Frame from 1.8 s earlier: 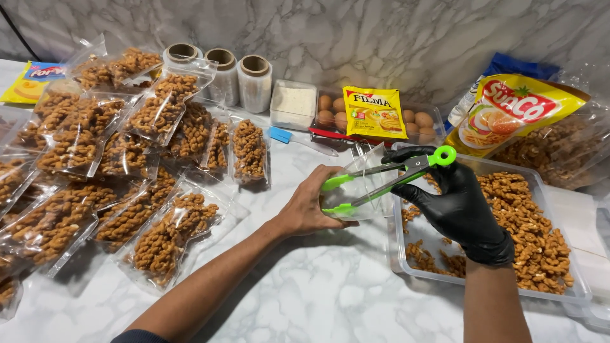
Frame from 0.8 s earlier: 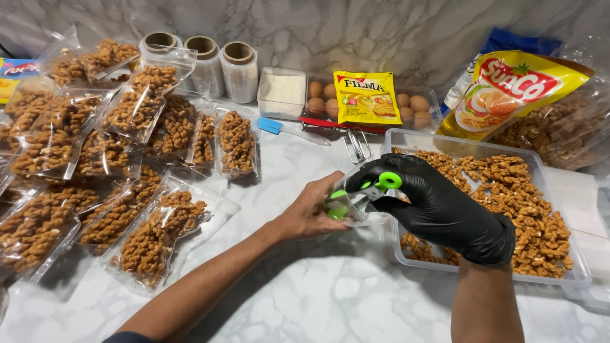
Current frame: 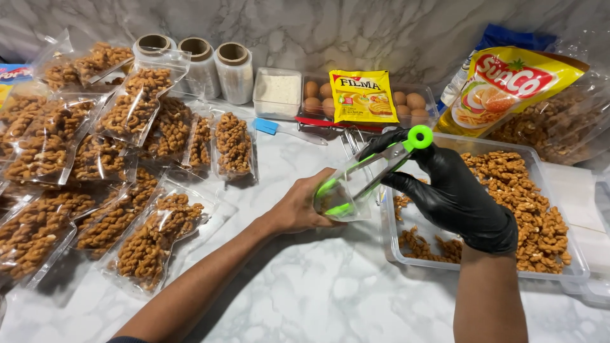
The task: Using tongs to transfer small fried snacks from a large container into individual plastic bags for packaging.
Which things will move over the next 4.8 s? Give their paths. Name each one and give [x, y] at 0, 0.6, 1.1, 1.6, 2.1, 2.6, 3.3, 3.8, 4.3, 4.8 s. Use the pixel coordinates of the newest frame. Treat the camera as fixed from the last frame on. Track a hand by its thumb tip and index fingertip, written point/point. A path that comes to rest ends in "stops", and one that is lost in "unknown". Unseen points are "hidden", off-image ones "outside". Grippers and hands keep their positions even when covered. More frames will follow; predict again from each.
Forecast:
green and steel tongs: [372, 172] [425, 151] [519, 121] [438, 132] [452, 133] [446, 130] [568, 139] [527, 145] [535, 134] [532, 132]
clear zip bag with a few snacks: [347, 191] [349, 178] [347, 172] [348, 175] [347, 174] [346, 168] [351, 167] [356, 171] [365, 167] [401, 168]
small fried snack piece: hidden hidden hidden hidden hidden hidden [444, 145] [398, 151] [409, 152] [421, 154]
left hand: [344, 225]/[348, 179] [346, 220]/[334, 163] [347, 210]/[337, 164] [345, 213]/[335, 162] [350, 219]/[334, 159] [348, 215]/[329, 153] [345, 201]/[330, 147] [348, 210]/[328, 145] [350, 205]/[336, 144] [382, 200]/[384, 137]
right hand: [377, 172]/[372, 147] [436, 156]/[443, 124] [534, 117]/[561, 98] [440, 114]/[460, 102] [448, 129]/[465, 111] [435, 133]/[448, 116] [536, 145]/[593, 124] [483, 151]/[491, 139] [499, 144]/[522, 120] [529, 136]/[550, 116]

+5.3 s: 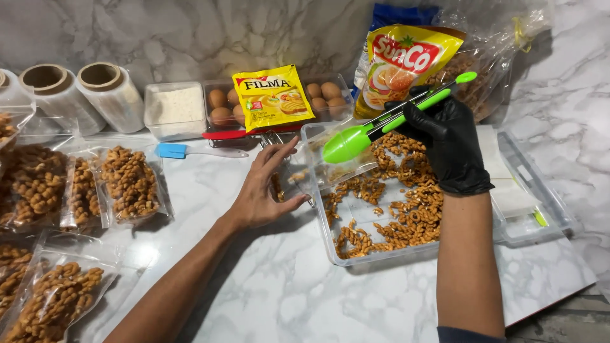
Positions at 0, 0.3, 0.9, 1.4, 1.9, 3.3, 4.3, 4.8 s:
green and steel tongs: [396, 116] [441, 103] [385, 143] [378, 150] [368, 159] [374, 130] [428, 111] [422, 113]
clear zip bag with a few snacks: [326, 162] [324, 155] [314, 147] [315, 149] [311, 144] [319, 162] stops
left hand: [305, 200]/[297, 137] [305, 194]/[290, 138] [302, 185]/[284, 136] [303, 188]/[284, 138] [301, 184]/[279, 135] [303, 194]/[287, 140] [305, 193]/[288, 140] [303, 189]/[287, 141]
right hand: [399, 104]/[407, 92] [461, 87]/[466, 78] [387, 127]/[389, 124] [384, 130]/[385, 130] [371, 141]/[377, 151] [376, 115]/[386, 125] [444, 99]/[443, 97] [438, 101]/[436, 101]

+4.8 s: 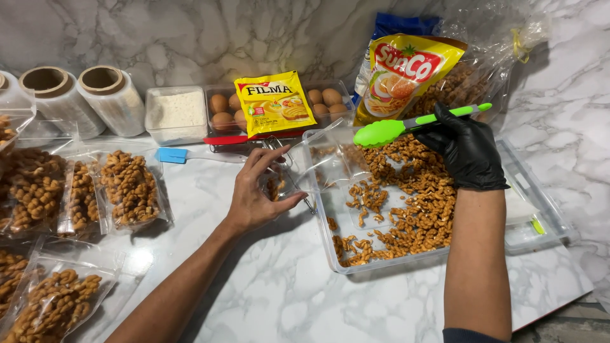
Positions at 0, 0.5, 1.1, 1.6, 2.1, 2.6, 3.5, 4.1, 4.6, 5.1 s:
green and steel tongs: [422, 121] [401, 125] [375, 130] [429, 130] [401, 171] [363, 145] [368, 142] [428, 120] [401, 120] [349, 128]
clear zip bag with a few snacks: [319, 164] [321, 167] [316, 165] [309, 157] [296, 149] [286, 149] [306, 155] [312, 162] stops
left hand: [304, 196]/[289, 147] [304, 199]/[288, 146] [306, 201]/[288, 144] [302, 194]/[281, 143] [301, 188]/[270, 134] [302, 185]/[264, 132] [306, 195]/[281, 141] stops
right hand: [438, 109]/[436, 109] [406, 106]/[412, 109] [365, 113]/[385, 109] [453, 115]/[447, 118] [406, 151]/[410, 160] [365, 126]/[381, 139] [371, 129]/[380, 141] [434, 102]/[438, 111] [401, 100]/[411, 109] [333, 111]/[360, 106]

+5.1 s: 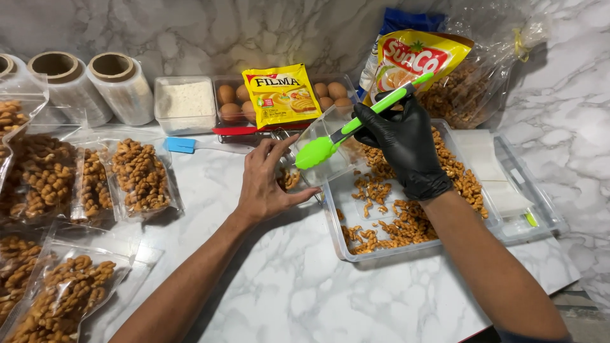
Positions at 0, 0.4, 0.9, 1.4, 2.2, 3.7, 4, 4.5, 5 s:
green and steel tongs: [362, 120] [400, 106] [398, 175] [398, 145] [379, 131] [432, 105] [415, 105] [406, 114] [363, 133]
clear zip bag with a few snacks: [322, 154] [317, 154] [299, 142] [299, 143] [301, 141] [321, 152] [323, 155] [321, 154] [317, 157]
left hand: [316, 193]/[296, 135] [317, 188]/[294, 137] [317, 181]/[286, 131] [316, 180]/[286, 128] [317, 181]/[287, 128] [319, 195]/[296, 137] [320, 198]/[296, 134] [317, 192]/[292, 133] [312, 190]/[289, 141]
right hand: [349, 102]/[372, 99] [397, 85]/[416, 86] [396, 156]/[404, 163] [400, 120]/[411, 136] [379, 111]/[392, 124] [443, 94]/[443, 97] [417, 86]/[424, 93] [401, 104]/[421, 95] [352, 140]/[363, 116]

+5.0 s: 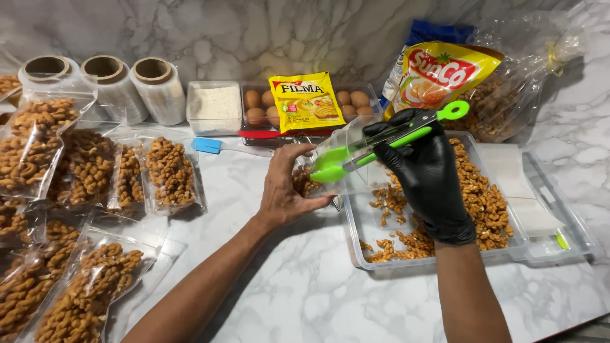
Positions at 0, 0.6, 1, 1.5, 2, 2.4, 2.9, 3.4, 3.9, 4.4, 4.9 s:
green and steel tongs: [387, 141] [383, 146] [394, 139] [380, 148] [372, 148] [375, 161] [384, 156] [394, 153] [375, 149] [449, 126] [540, 130]
clear zip bag with a few snacks: [339, 163] [344, 169] [353, 169] [340, 172] [332, 172] [341, 185] [350, 187] [356, 189] [345, 184] [348, 177] [351, 175]
left hand: [332, 195]/[313, 146] [333, 201]/[321, 147] [334, 211]/[331, 146] [339, 213]/[335, 154] [337, 209]/[329, 159] [339, 198]/[332, 163] [334, 225]/[339, 156] [339, 240]/[339, 152] [347, 224]/[332, 152] [344, 209]/[332, 151] [348, 210]/[335, 146]
right hand: [376, 148]/[388, 125] [362, 149]/[381, 123] [376, 142]/[397, 123] [362, 159]/[374, 132] [355, 157]/[365, 128] [355, 166]/[358, 150] [364, 162]/[372, 139] [380, 155]/[387, 136] [360, 153]/[372, 130] [437, 118]/[454, 96] [525, 119]/[554, 113]

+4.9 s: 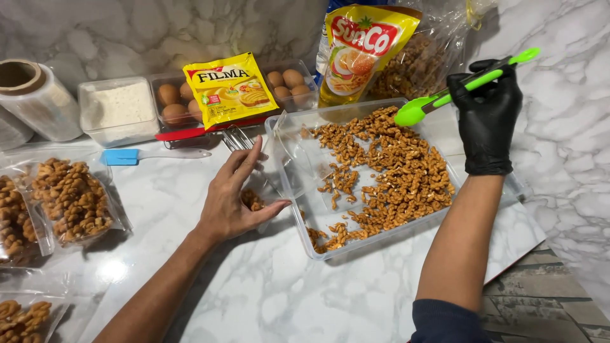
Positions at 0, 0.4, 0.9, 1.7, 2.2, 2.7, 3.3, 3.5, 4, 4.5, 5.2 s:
green and steel tongs: [463, 89] [424, 90] [456, 94] [444, 78] [401, 82] [335, 111] [332, 131] [328, 133] [315, 142] [346, 131] [321, 129]
clear zip bag with a few snacks: [284, 167] [282, 165] [281, 162] [269, 161] [271, 159] [272, 161] [288, 173] [285, 174] [284, 177] [290, 174] [280, 172]
long twisted fried snack: hidden hidden hidden [339, 114] [285, 126] [257, 179] [257, 196] [255, 195] [248, 203] [262, 185] hidden
left hand: [288, 204]/[258, 138] [286, 204]/[259, 139] [282, 201]/[259, 139] [277, 196]/[247, 134] [276, 196]/[245, 135] [272, 196]/[239, 135] [269, 206]/[257, 143] [266, 203]/[256, 143] [269, 208]/[257, 145] [285, 213]/[267, 146] [275, 199]/[248, 139]
right hand: [449, 80]/[472, 70] [415, 88]/[432, 70] [450, 83]/[469, 77] [472, 62]/[493, 57] [407, 70]/[432, 58] [325, 109]/[339, 92] [332, 126]/[331, 112] [328, 134]/[330, 110] [315, 139]/[319, 125] [337, 126]/[344, 103] [308, 139]/[315, 114]

